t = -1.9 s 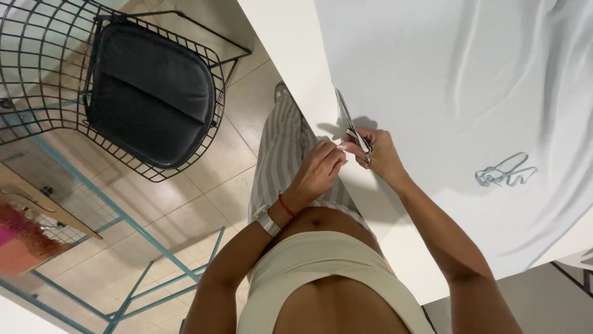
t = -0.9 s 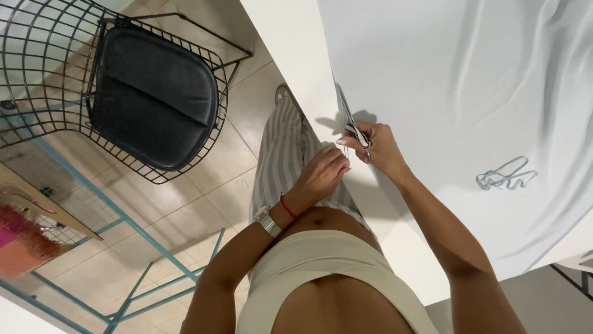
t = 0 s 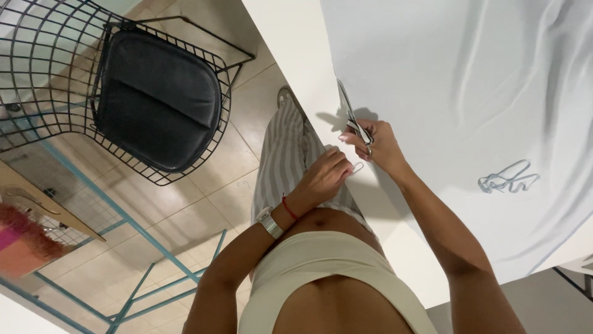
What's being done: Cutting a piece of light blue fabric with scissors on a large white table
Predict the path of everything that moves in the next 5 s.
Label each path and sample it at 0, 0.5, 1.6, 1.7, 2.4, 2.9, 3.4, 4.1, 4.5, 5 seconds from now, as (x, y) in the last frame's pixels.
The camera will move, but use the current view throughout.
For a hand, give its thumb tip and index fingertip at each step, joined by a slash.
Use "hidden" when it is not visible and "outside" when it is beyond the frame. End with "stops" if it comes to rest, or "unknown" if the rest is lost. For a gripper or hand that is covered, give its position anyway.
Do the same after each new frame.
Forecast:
metal scissors: (355, 124) (385, 181) (506, 236) (466, 224) (485, 243) (450, 208) (421, 222) (458, 249) (476, 274) (419, 273)
large light blue fabric: (467, 119) (467, 119) (467, 119) (467, 119) (432, 84) (437, 72) (455, 131) (441, 120) (442, 121) (421, 174)
thin blue fabric strip: (357, 167) (370, 177) hidden hidden hidden hidden hidden hidden hidden hidden
left hand: (353, 171)/(346, 176) (368, 179)/(366, 179) (308, 79)/(334, 51) (318, 52)/(351, 31) (396, 168)/(428, 163) outside outside (409, 50)/(449, 23) (424, 95)/(456, 80) (373, 219)/(398, 221)
right hand: (339, 137)/(349, 142) (365, 187)/(370, 175) (495, 230)/(500, 226) (465, 220)/(472, 216) (481, 248)/(508, 237) (460, 214)/(469, 206) (416, 225)/(447, 227) (449, 243)/(484, 261) (465, 271)/(484, 275) (409, 268)/(431, 276)

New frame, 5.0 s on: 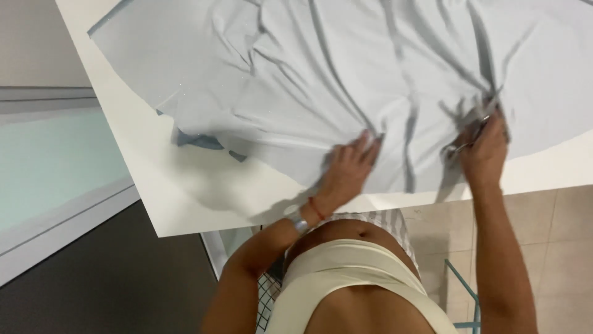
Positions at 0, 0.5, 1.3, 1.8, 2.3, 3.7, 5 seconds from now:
metal scissors: (477, 124) (458, 105) (424, 123) (494, 19) (452, 86) outside (576, 55)
large light blue fabric: (352, 88) (338, 52) outside outside outside outside outside
left hand: (374, 166)/(383, 144) (216, 34)/(207, 6) outside outside (374, 24)/outside outside outside
right hand: (466, 131)/(488, 112) (443, 104)/(489, 91) (415, 123)/(429, 105) (502, 19)/(497, 10) (443, 93)/(479, 55) outside (577, 58)/(587, 48)

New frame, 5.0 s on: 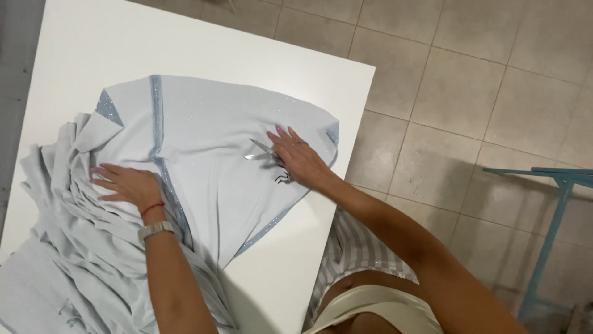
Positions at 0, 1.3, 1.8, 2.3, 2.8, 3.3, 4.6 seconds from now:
metal scissors: (274, 159) (384, 148) (373, 142) (373, 139) stops
large light blue fabric: (167, 195) (225, 188) (231, 200) (236, 194) stops
left hand: (134, 168)/(108, 162) (358, 145)/(345, 132) stops
right hand: (276, 160)/(274, 148) (384, 164)/(383, 158) (370, 157)/(373, 152) (366, 153)/(372, 151) (373, 154)/(377, 150) (375, 156)/(379, 153) (391, 151)/(376, 149)

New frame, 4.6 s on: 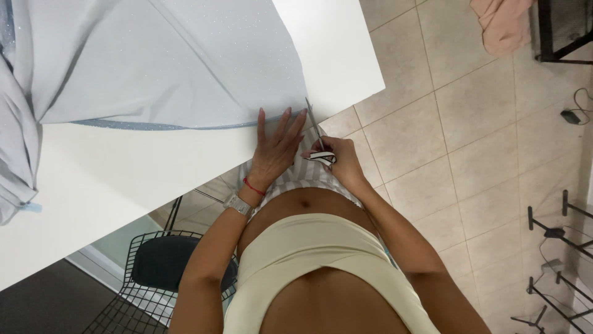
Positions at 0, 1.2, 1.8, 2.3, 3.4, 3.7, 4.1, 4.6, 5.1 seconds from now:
metal scissors: (319, 137) (315, 124) (314, 119) (314, 117) (312, 113) (312, 108) (311, 108) (311, 104) (312, 99)
left hand: (300, 131)/(307, 114) (304, 135)/(308, 116) (299, 134)/(312, 118) (300, 135)/(313, 116) (303, 129)/(318, 110) (302, 129)/(319, 112) (302, 130)/(320, 113) (305, 130)/(317, 116) (306, 130)/(311, 124)
right hand: (319, 163)/(310, 151) (313, 148)/(306, 141) (313, 141)/(312, 142) (316, 138)/(311, 144) (313, 142)/(307, 138) (311, 124)/(309, 138) (310, 132)/(306, 137) (311, 128)/(307, 133) (309, 123)/(306, 125)

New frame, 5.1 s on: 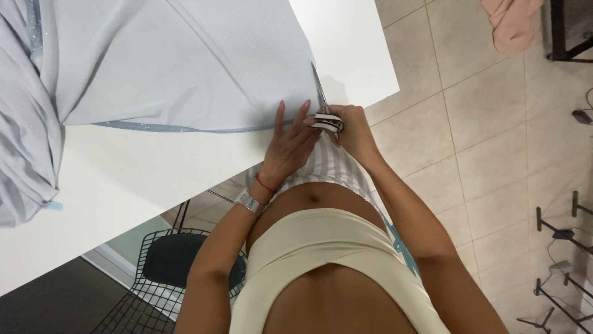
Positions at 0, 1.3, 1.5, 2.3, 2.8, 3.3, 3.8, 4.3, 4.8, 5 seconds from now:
metal scissors: (324, 102) (325, 94) (323, 89) (323, 86) (321, 82) (319, 74) (316, 68) (316, 62) (315, 59) (314, 57)
right hand: (321, 125)/(318, 127) (323, 115)/(319, 121) (321, 114)/(317, 118) (316, 106)/(314, 110) (316, 105)/(309, 107) (309, 94)/(308, 100) (302, 92)/(308, 93) (303, 88)/(313, 91) stops

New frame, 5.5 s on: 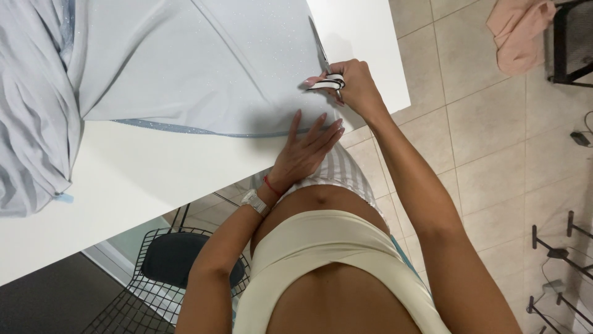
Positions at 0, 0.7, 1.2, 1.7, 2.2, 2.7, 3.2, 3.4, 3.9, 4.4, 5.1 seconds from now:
metal scissors: (326, 63) (326, 60) (323, 53) (320, 46) (317, 42) (315, 38) (312, 34) (312, 32) (309, 26) (352, 63) (404, 117)
large light blue fabric: (158, 67) (157, 68) (157, 66) (153, 66) (152, 66) (152, 65) (150, 66) (150, 66) (149, 66) (150, 61) (156, 50)
left hand: (322, 142)/(342, 129) (323, 142)/(341, 129) (324, 142)/(342, 129) (324, 143)/(342, 130) (324, 143)/(341, 131) (323, 145)/(341, 132) (324, 145)/(341, 132) (323, 145)/(341, 132) (324, 146)/(341, 133) (338, 144)/(351, 125) (322, 145)/(330, 130)
right hand: (323, 89)/(319, 89) (321, 83)/(319, 87) (322, 76)/(319, 79) (319, 72)/(313, 75) (321, 71)/(312, 71) (300, 62)/(305, 64) (314, 59)/(308, 64) (311, 56)/(308, 61) (304, 49)/(302, 55) (338, 81)/(347, 88) (381, 132)/(389, 111)

